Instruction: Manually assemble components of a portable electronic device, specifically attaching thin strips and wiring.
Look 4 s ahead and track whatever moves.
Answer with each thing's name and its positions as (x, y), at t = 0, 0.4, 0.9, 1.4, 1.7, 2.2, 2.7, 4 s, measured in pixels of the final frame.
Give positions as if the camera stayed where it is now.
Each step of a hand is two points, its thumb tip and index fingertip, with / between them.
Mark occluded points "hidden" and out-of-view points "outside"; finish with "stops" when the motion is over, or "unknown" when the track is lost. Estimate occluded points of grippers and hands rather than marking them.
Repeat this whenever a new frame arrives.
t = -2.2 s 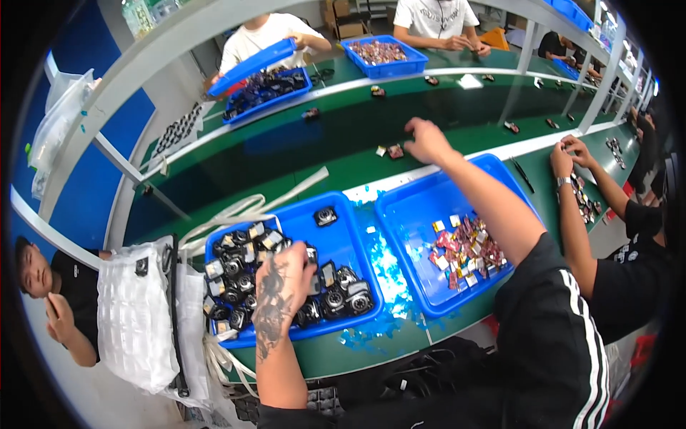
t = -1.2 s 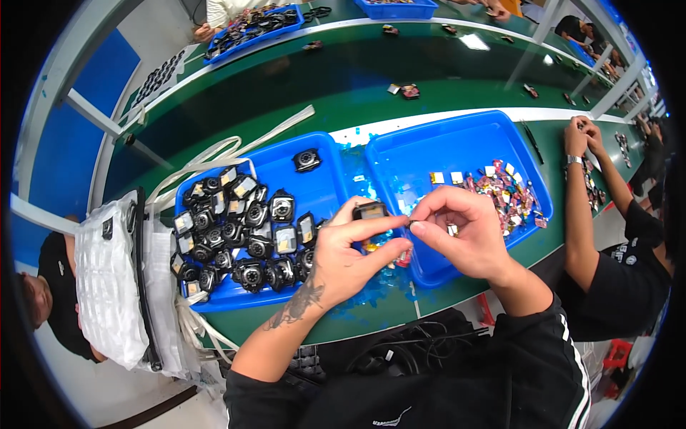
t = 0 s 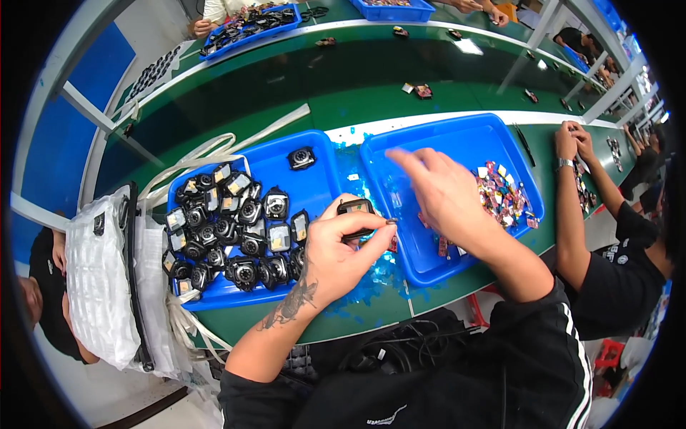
black device housing: (356, 213) (358, 209) (372, 198) (372, 202) (383, 206) (373, 201) (386, 211) (388, 101)
red circuit board with battery: (391, 241) (396, 233) (386, 227) (392, 231) (393, 229) (395, 226) (399, 222) (385, 99)
left hand: (388, 233)/(386, 227) (392, 226)/(394, 213) (379, 222)/(377, 177) (380, 223)/(385, 183) (381, 227)/(389, 187) (385, 228)/(394, 205) (393, 234)/(400, 220) (288, 218)/(268, 201)
right hand: (408, 183)/(407, 176) (398, 217)/(391, 205) (386, 211)/(384, 204) (387, 209)/(389, 205) (392, 213)/(408, 202) (409, 221)/(407, 212) (407, 227)/(411, 209) (388, 105)/(398, 88)

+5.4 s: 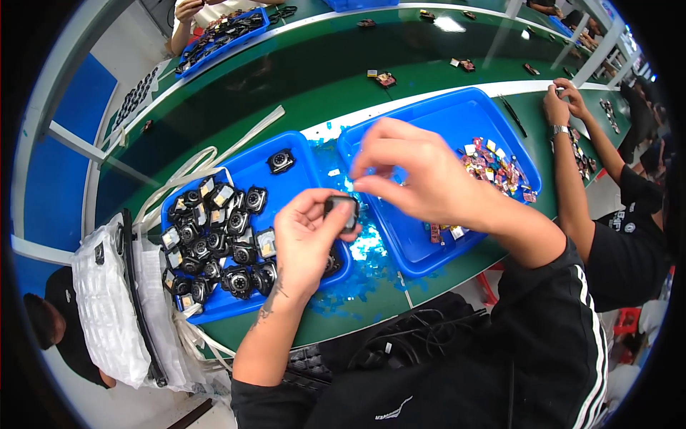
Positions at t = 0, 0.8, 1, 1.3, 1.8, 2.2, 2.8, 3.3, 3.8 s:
black device housing: (341, 212) (348, 207) (342, 205) (350, 212) (348, 210) (326, 202) (341, 188) (342, 188) (340, 194)
red circuit board with battery: hidden (392, 232) (378, 229) (383, 229) (386, 224) (357, 202) (364, 231) (360, 225) (356, 218)
left hand: (347, 205)/(345, 197) (388, 241)/(382, 218) (390, 245)/(381, 226) (384, 239)/(380, 223) (379, 233)/(375, 223) (361, 214)/(359, 204) (349, 210)/(333, 165) (350, 215)/(337, 170) (341, 217)/(328, 171)
right hand: (365, 186)/(364, 174) (411, 220)/(407, 210) (405, 223)/(401, 212) (392, 224)/(389, 213) (378, 199)/(384, 206) (369, 193)/(362, 184) (356, 198)/(355, 189) (353, 198)/(353, 191) (353, 201)/(375, 183)

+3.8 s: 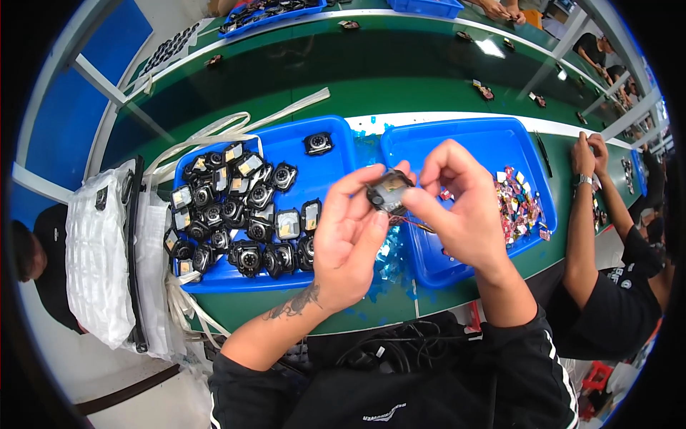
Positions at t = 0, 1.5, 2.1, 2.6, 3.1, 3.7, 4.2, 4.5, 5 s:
black device housing: (390, 191) (412, 208) (399, 199) (382, 203) (381, 104) (448, 85) stops
red circuit board with battery: (402, 219) (435, 220) (414, 210) (390, 223) (385, 100) (448, 81) stops
black device housing: hidden hidden hidden hidden hidden hidden (311, 167) (344, 184) (383, 223)
red circuit board with battery: hidden hidden hidden hidden hidden hidden (472, 210) (477, 205) (426, 240)
left hand: (384, 215)/(382, 165) (404, 232)/(407, 223) (407, 230)/(414, 190) (400, 220)/(403, 181) (319, 172)/(308, 152) (288, 160)/(275, 159) (310, 159)/(303, 140) (350, 183)/(345, 158) (415, 244)/(416, 224)
right hand: (400, 201)/(425, 189) (431, 221)/(433, 221) (417, 217)/(434, 204) (412, 218)/(434, 209) (406, 112)/(412, 87) (441, 114)/(443, 109) (473, 215)/(473, 204) (483, 206)/(480, 197) (435, 235)/(432, 228)

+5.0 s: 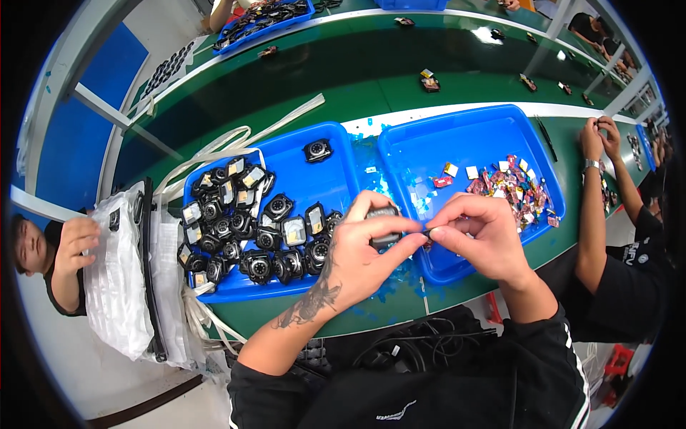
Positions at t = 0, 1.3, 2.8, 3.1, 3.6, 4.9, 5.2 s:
black device housing: (383, 224) (378, 229) (373, 223) (376, 227) (358, 219) (356, 192) (353, 201)
red circuit board with battery: (427, 238) (413, 253) (403, 247) (407, 252) (406, 228) (433, 210) (381, 233)
left hand: (416, 243)/(416, 223) (410, 245)/(406, 238) (400, 239)/(398, 232) (404, 245)/(403, 238) (402, 238)/(404, 226) (368, 193)/(350, 161) (361, 196)/(348, 167)
right hand: (435, 232)/(431, 225) (428, 226)/(428, 230) (426, 214)/(423, 212) (428, 222)/(422, 223) (419, 210)/(414, 219) (431, 205)/(431, 190) (388, 239)/(385, 226)

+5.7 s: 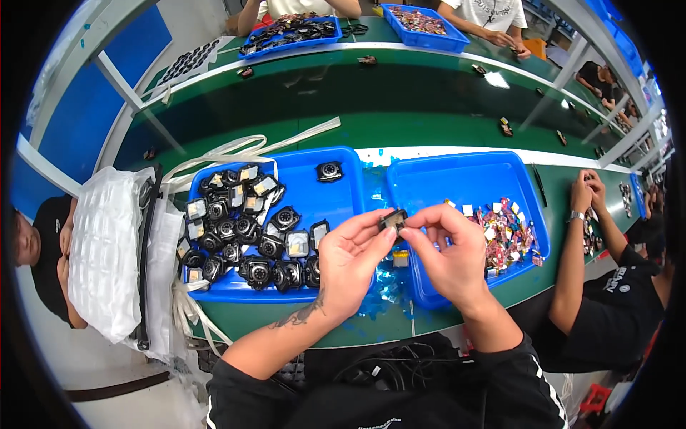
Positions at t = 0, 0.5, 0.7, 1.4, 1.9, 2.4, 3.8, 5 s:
black device housing: (393, 222) (413, 222) (414, 222) (430, 230) (404, 213) (410, 226) (425, 239) (424, 238)
red circuit board with battery: (401, 245) (413, 246) (413, 245) (412, 240) (412, 238) (420, 253) (439, 245) (428, 251)
left hand: (386, 234)/(388, 212) (395, 244)/(396, 207) (395, 247)/(395, 209) (394, 257)/(398, 217) (379, 226)/(379, 198) (393, 250)/(410, 226) (407, 263)/(415, 251) (405, 258)/(408, 225)
right hand: (405, 233)/(412, 226) (409, 237)/(414, 229) (408, 237)/(410, 231) (412, 246)/(435, 244) (416, 242)/(426, 218) (419, 257)/(412, 246) (426, 257)/(436, 230) (415, 256)/(429, 208)

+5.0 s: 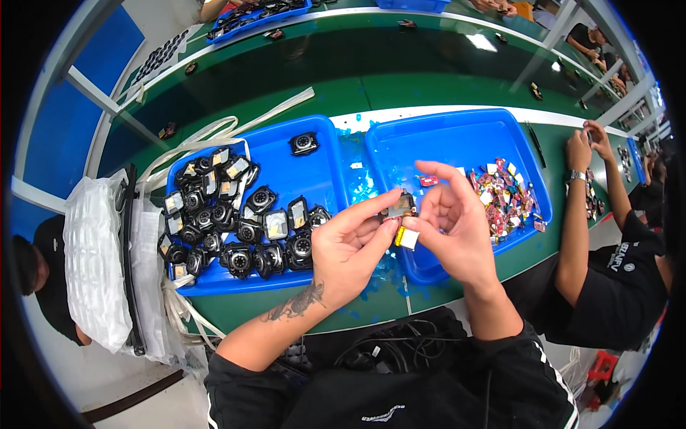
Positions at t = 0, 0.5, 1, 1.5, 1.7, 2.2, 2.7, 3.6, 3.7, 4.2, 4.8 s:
black device housing: (399, 207) (366, 168) (396, 83) (442, 79) stops
red circuit board with battery: (405, 223) (377, 181) (393, 80) (440, 76) stops
black device housing: (303, 143) (303, 143) (303, 143) (304, 140) (324, 154) (395, 208) (386, 222) (382, 219) (382, 218) (389, 241) (374, 235)
red circuit board with battery: (428, 180) (428, 180) (428, 180) (428, 180) (430, 174) (433, 195) (420, 196) (429, 218) (428, 217) (399, 206) (385, 201)
left hand: (392, 230)/(393, 192) (357, 202)/(337, 160) unknown
right hand: (403, 227)/(415, 171) (405, 171)/(403, 120) (395, 88)/(407, 70) (440, 175)/(433, 164) (435, 171)/(431, 161) (438, 192)/(425, 179) (426, 206)/(435, 192) (438, 211)/(433, 202) (435, 215)/(432, 210) (427, 209)/(422, 222) (402, 175)/(406, 176)

